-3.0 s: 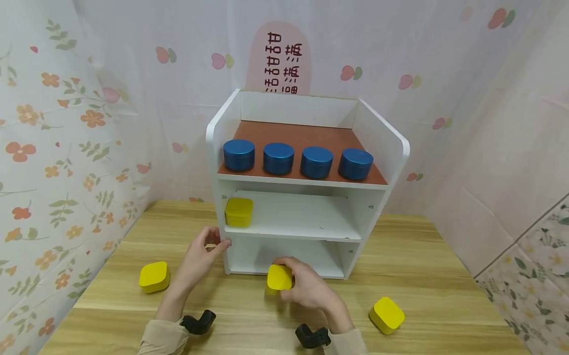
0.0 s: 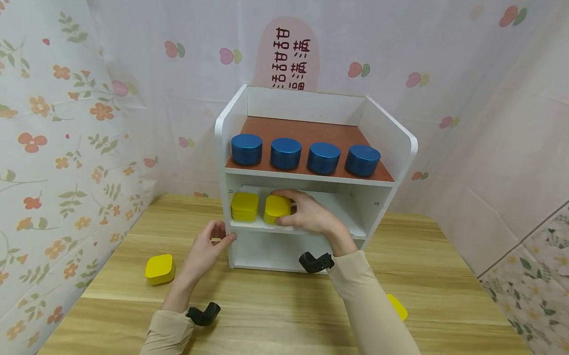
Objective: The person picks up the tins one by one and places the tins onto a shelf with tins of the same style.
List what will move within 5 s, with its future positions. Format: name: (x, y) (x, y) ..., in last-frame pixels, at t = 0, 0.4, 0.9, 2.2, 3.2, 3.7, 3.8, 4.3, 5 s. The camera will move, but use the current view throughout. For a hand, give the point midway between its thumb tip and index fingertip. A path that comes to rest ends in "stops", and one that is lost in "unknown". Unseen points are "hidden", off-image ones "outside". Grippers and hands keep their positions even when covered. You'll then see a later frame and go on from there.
yellow square tin: (397, 308) (397, 308) (397, 308) (397, 308) (397, 308) (397, 308) (397, 308) (385, 308) (381, 297)
right hand: (276, 209) (275, 207) (275, 207) (331, 223) (389, 278) (397, 293) (395, 296) (385, 306) (380, 297)

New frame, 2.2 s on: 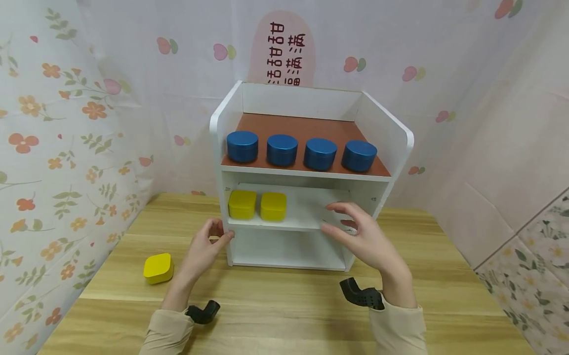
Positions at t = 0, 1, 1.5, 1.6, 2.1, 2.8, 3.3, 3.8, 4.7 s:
yellow square tin: (389, 303) (389, 303) (389, 303) (389, 303) (382, 303) (378, 293) (372, 280) (357, 257) (336, 232)
right hand: (328, 219) (386, 273) (394, 288) (392, 290) (383, 300) (378, 292) (370, 277) (355, 255) (336, 232)

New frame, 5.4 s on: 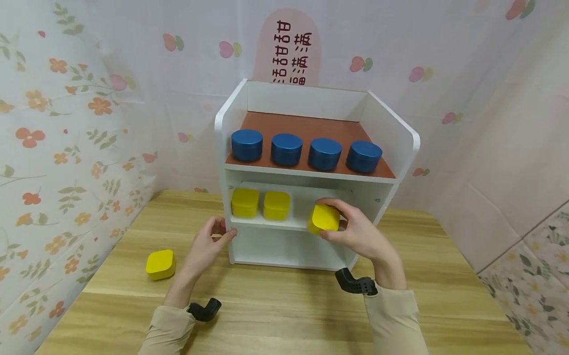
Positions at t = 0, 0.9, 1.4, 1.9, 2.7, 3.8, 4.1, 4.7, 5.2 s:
yellow square tin: (324, 220) (312, 210) (309, 208) stops
right hand: (321, 220) (310, 210) (308, 208) (305, 208) (307, 196) (364, 224) (379, 236) (372, 239) (368, 247)

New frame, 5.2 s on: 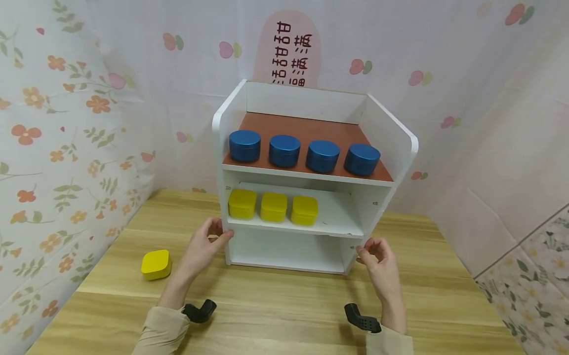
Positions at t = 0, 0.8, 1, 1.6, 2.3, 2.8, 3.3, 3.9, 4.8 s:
yellow square tin: (156, 264) (156, 264) (156, 264) (156, 264) (156, 264) (159, 265) (159, 265) (161, 265) (188, 257)
left hand: (232, 230) (230, 233) (225, 236) (190, 241) (162, 254) (165, 262) (164, 263) (168, 264) (197, 255)

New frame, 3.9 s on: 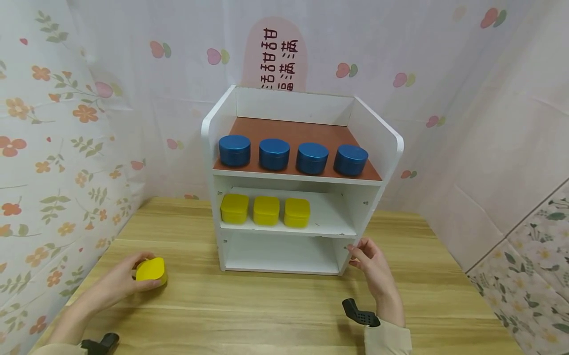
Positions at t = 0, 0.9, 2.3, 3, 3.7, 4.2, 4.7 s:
yellow square tin: (152, 272) (179, 262) (269, 238) (316, 212) (339, 207) (341, 209) (340, 213)
left hand: (160, 272) (190, 261) (280, 241) (326, 215) (349, 207) (350, 210) (349, 213)

